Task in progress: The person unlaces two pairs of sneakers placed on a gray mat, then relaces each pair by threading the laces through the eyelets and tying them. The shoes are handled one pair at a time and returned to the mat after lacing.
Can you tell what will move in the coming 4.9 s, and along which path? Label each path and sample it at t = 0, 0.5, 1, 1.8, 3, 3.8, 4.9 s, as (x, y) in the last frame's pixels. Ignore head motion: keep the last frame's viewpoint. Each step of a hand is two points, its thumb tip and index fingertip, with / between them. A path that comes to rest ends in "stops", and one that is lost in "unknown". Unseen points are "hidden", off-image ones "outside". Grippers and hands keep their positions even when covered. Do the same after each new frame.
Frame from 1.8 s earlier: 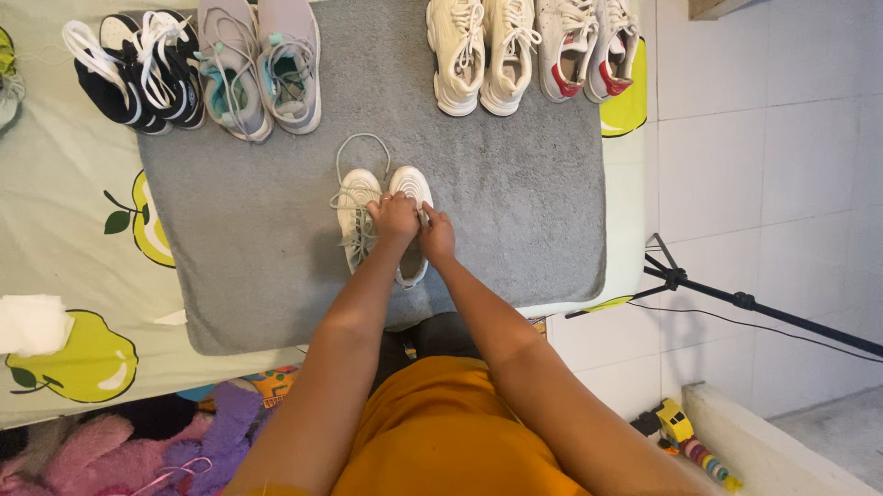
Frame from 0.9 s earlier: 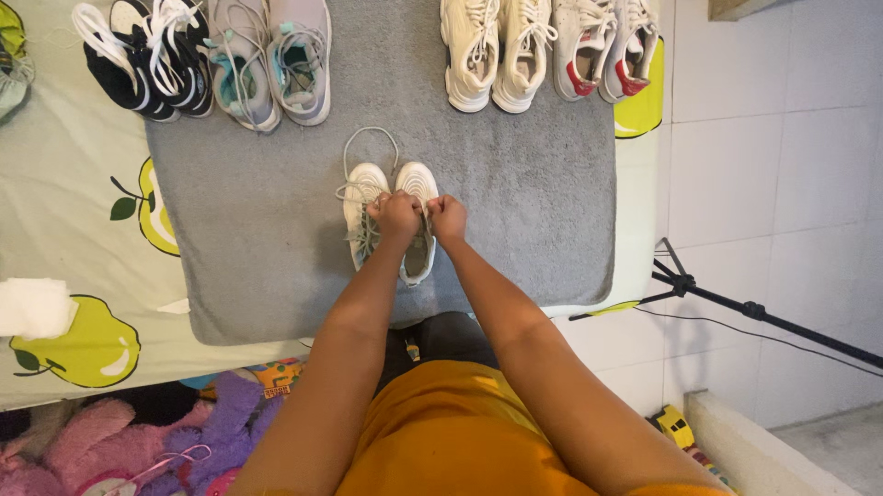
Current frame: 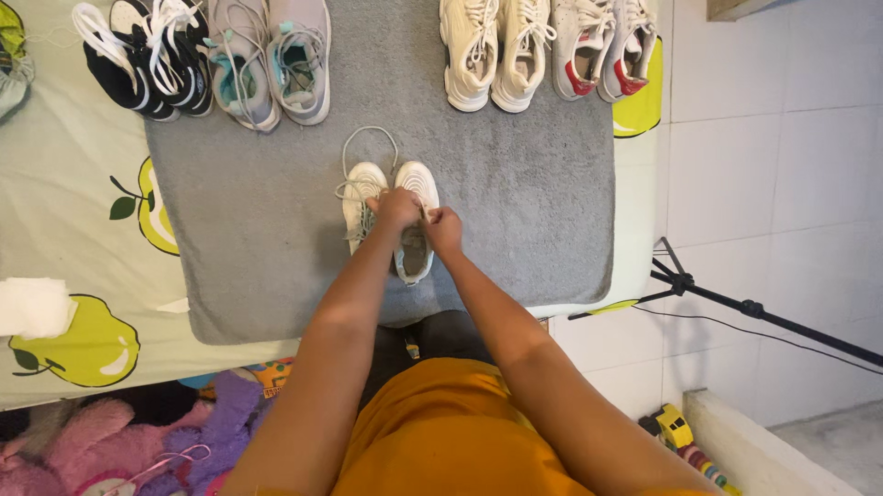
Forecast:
gray shoelace: (384, 168) (380, 187) (384, 191) (407, 198) (363, 151) (360, 166) (365, 166)
left hand: (414, 213)/(419, 208) (389, 219)/(394, 220) (423, 229)/(398, 222) (399, 207)/(397, 199) (376, 165)/(381, 166) (404, 206)/(398, 199) (388, 188)/(388, 185)
right hand: (424, 218)/(432, 217) (424, 204)/(427, 204) (415, 202)/(416, 211) (439, 198)/(448, 193) (409, 224)/(419, 225) (407, 227)/(415, 208) (416, 201)/(410, 205)

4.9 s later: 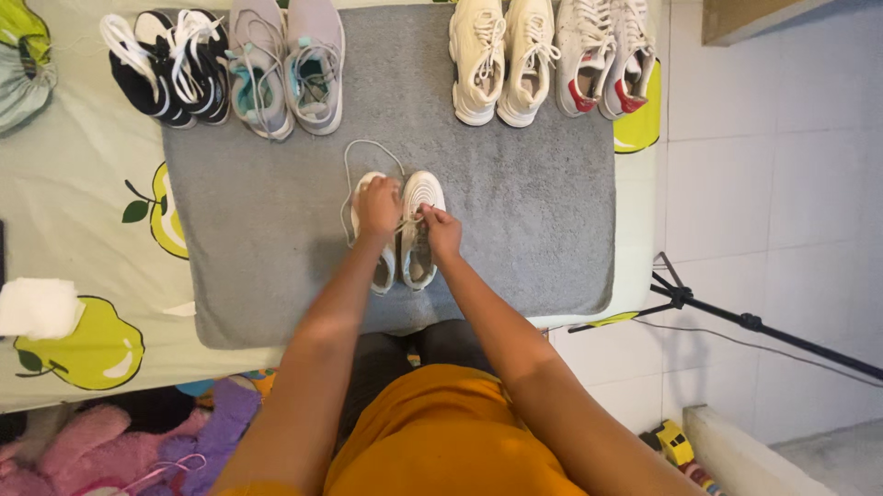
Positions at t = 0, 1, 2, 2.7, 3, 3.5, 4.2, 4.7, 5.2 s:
gray shoelace: (375, 172) (395, 185) (419, 280) (404, 345) (429, 266) (425, 245) (420, 262) stops
left hand: (397, 194)/(397, 191) (398, 186)/(391, 173) (403, 212)/(409, 225) (433, 181)/(439, 195) (435, 151)/(440, 166) (417, 186)/(396, 177) (378, 246)/(378, 235) (386, 248)/(383, 244) (383, 242)/(385, 245)
right hand: (424, 207)/(418, 211) (415, 193)/(413, 193) (518, 158)/(504, 156) (408, 202)/(414, 160) (429, 200)/(420, 197) (421, 237)/(434, 227) (424, 257)/(434, 235) (393, 250)/(398, 248) (417, 210)/(409, 214)

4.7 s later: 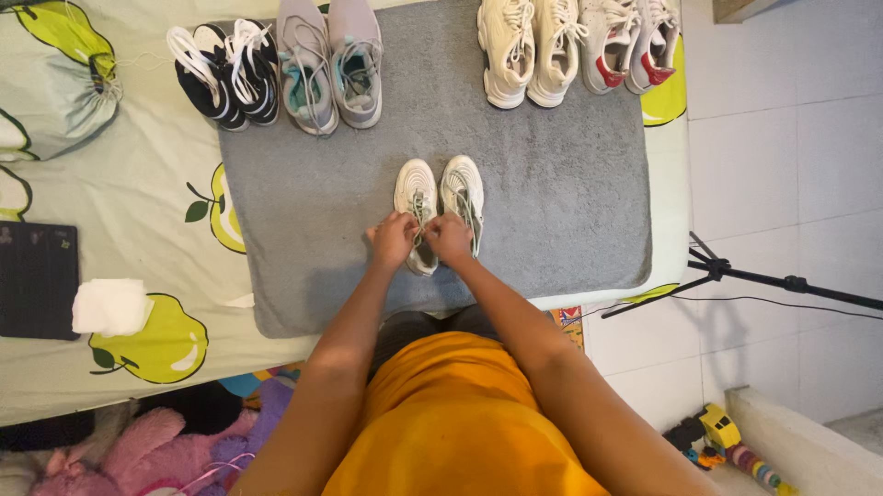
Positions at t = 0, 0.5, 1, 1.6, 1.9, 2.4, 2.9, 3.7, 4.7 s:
left hand: (418, 230)/(415, 227) (414, 227)/(416, 230) (346, 182)/(350, 194) (417, 224)/(416, 222) (403, 225)/(397, 224) (429, 232)/(429, 230) (407, 226)/(409, 239) (379, 239)/(376, 238) (429, 227)/(428, 228)
right hand: (425, 233)/(429, 231) (448, 188)/(440, 193) (460, 195)/(455, 206) (425, 244)/(438, 239) (433, 234)/(441, 236) (435, 232)/(441, 234) (434, 234)/(439, 236) (435, 232)/(441, 217) (436, 234)/(440, 226)

